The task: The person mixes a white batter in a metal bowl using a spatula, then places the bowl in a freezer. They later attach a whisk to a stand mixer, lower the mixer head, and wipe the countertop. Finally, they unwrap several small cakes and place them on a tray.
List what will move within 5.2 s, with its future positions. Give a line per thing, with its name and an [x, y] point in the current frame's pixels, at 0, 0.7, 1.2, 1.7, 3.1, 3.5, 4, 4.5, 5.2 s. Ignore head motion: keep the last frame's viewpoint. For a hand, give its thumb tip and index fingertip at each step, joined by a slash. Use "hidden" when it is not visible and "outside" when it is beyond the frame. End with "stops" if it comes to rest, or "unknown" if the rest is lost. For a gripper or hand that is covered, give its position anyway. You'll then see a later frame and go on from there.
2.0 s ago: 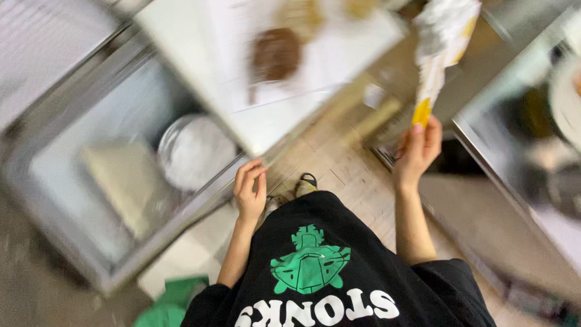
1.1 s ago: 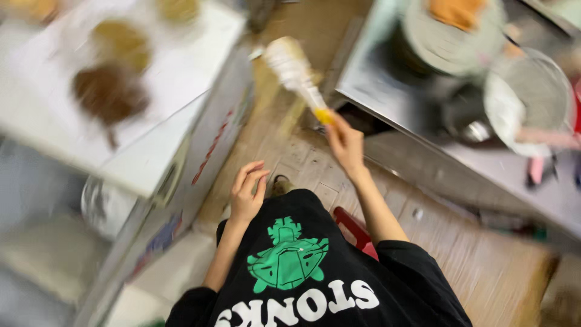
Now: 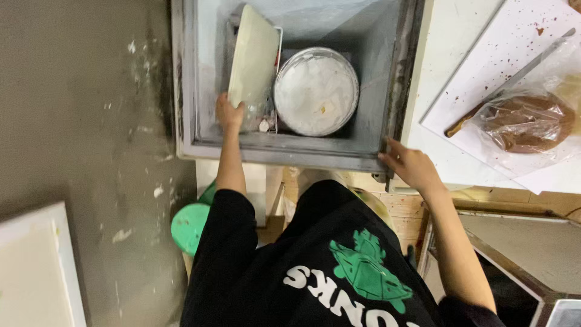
cream rectangular tray: [253, 65] [320, 74] [370, 96] hidden hidden hidden hidden hidden hidden
white chest freezer lid: outside outside outside [304, 64] hidden hidden hidden hidden hidden
left hand: [245, 97]/[224, 86] [370, 114]/[373, 82] outside [351, 178]/[340, 147] outside outside outside outside outside
right hand: [382, 157]/[388, 138] [380, 175]/[384, 157] [404, 186]/[413, 162] outside outside outside outside outside outside

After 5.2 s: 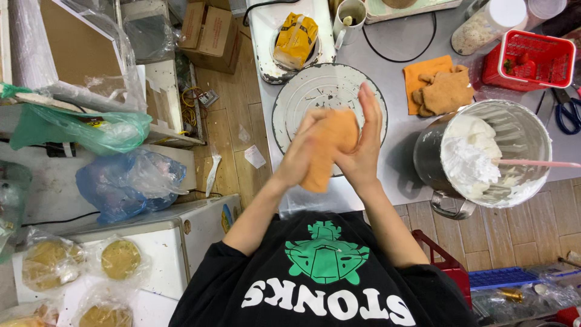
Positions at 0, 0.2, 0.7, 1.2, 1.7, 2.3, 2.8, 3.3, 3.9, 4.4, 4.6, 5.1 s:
orange wiping cloth: [329, 145] [332, 159] [323, 183] [391, 117] [389, 90] stops
yellow packet: [295, 41] [295, 41] [295, 41] [295, 41] [298, 41] [421, 73] [411, 75] stops
pink spatula: [534, 163] [534, 163] [534, 163] [534, 163] [534, 163] [534, 163] [534, 163] [485, 156] [535, 192] [491, 253] [524, 218] [568, 239]
left hand: [307, 134]/[324, 118] [326, 167]/[335, 138] [319, 178]/[317, 170] [306, 84]/[299, 63] [302, 53]/[290, 38] [424, 103]/[425, 59] [360, 134]/[359, 99] [336, 201]/[339, 177] [348, 229]/[356, 210] [382, 242]/[392, 226] [400, 248]/[409, 230] [442, 207]/[438, 191]
right hand: [322, 140]/[364, 96] [330, 144]/[364, 90] [323, 168]/[319, 133] [398, 105]/[401, 100] [374, 133]/[401, 110] [404, 217]/[407, 211] [537, 208]/[557, 218] [485, 156]/[497, 145] [547, 234]/[555, 218] [483, 294]/[491, 275] [523, 269]/[520, 253] outside

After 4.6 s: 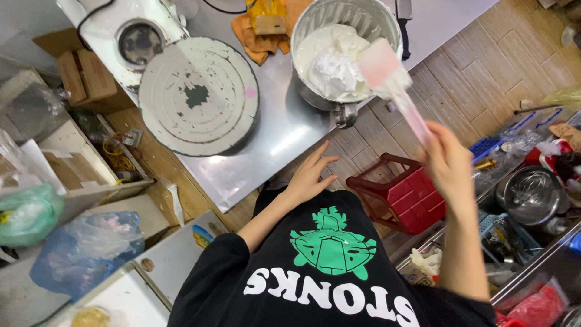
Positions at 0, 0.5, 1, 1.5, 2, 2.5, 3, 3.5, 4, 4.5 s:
pink spatula: [399, 93] [450, 91] [412, 66] [373, 41] [413, 51] [433, 105] [402, 100] [426, 60] [390, 112] [308, 68]
metal mixing bowl with handle: [345, 52] [345, 52] [347, 58] [348, 64] [356, 69] [350, 66] [345, 69] [337, 76] stops
left hand: [335, 179]/[336, 158] [353, 122]/[346, 110] [363, 116]/[361, 112] [362, 118]/[358, 115] [335, 127]/[325, 127] [315, 120]/[311, 122] [307, 122]/[301, 125] [297, 128]/[292, 132] [342, 145]/[337, 144] [346, 144]/[338, 144]
right hand: [428, 138]/[421, 125] [488, 103]/[486, 101] unknown

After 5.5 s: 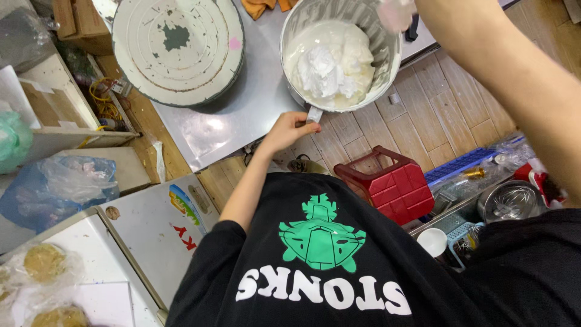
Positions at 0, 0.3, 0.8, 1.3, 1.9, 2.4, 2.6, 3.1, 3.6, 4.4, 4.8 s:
pink spatula: [399, 13] [352, 87] [385, 61] [378, 51] [468, 62] [465, 59] [438, 35] [384, 82] [377, 66] [406, 27] [387, 55]
left hand: [317, 127]/[317, 128] [320, 127]/[317, 127] [319, 126]/[316, 128] [317, 125]/[316, 125] [313, 124]/[312, 124] [300, 121]/[301, 121] stops
right hand: [422, 23]/[428, 10] [392, 86]/[396, 92] [407, 96]/[408, 91] [401, 93]/[403, 74] [500, 103]/[495, 89] [510, 66]/[510, 70] [495, 54]/[490, 42] [434, 102]/[428, 97] [415, 91]/[411, 82] [426, 62]/[429, 60] [405, 90]/[406, 87]

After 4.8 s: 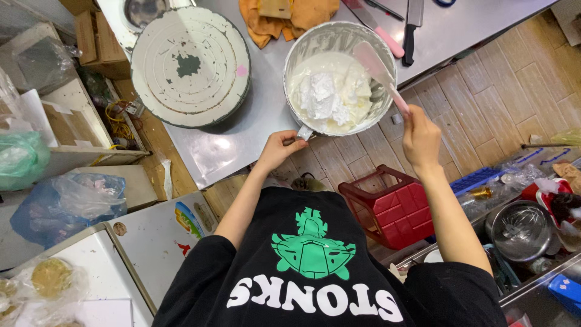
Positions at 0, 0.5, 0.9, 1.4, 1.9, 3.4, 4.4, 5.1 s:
pink spatula: [385, 80] [403, 63] [401, 66] [399, 59] [407, 48] [414, 41] [388, 27] [410, 50]
right hand: [404, 112]/[404, 109] [420, 107]/[420, 88] [415, 107]/[416, 92] [415, 104]/[413, 85] [420, 87]/[404, 85] [457, 39]/[449, 38] [438, 25]/[427, 19] [428, 80]/[429, 62]

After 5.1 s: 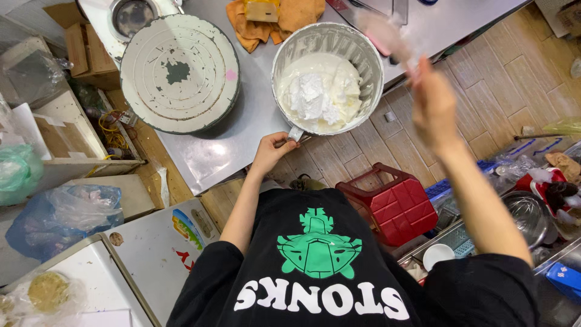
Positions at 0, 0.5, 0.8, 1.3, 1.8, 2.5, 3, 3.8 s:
pink spatula: [395, 47] [371, 74] [416, 46] [349, 72] [356, 77] stops
metal mixing bowl with handle: [328, 79] [326, 79] [323, 84] [297, 126] [231, 90] [51, 16] outside outside
chipped round cake turntable: [179, 74] [179, 74] [179, 74] [179, 74] [179, 74] [179, 74] [179, 74] [190, 79]
left hand: [296, 143]/[296, 143] [294, 143]/[295, 142] [283, 134]/[286, 139] [236, 153]/[241, 171] [158, 143]/[181, 159] outside/[43, 108] [68, 54]/[93, 73] [125, 42]/[94, 47]
right hand: [413, 76]/[413, 58] [397, 111]/[391, 83] [412, 90]/[419, 63] [345, 102]/[348, 84] [341, 115]/[330, 111] [150, 15]/[149, 21] outside [199, 61]/[201, 28]

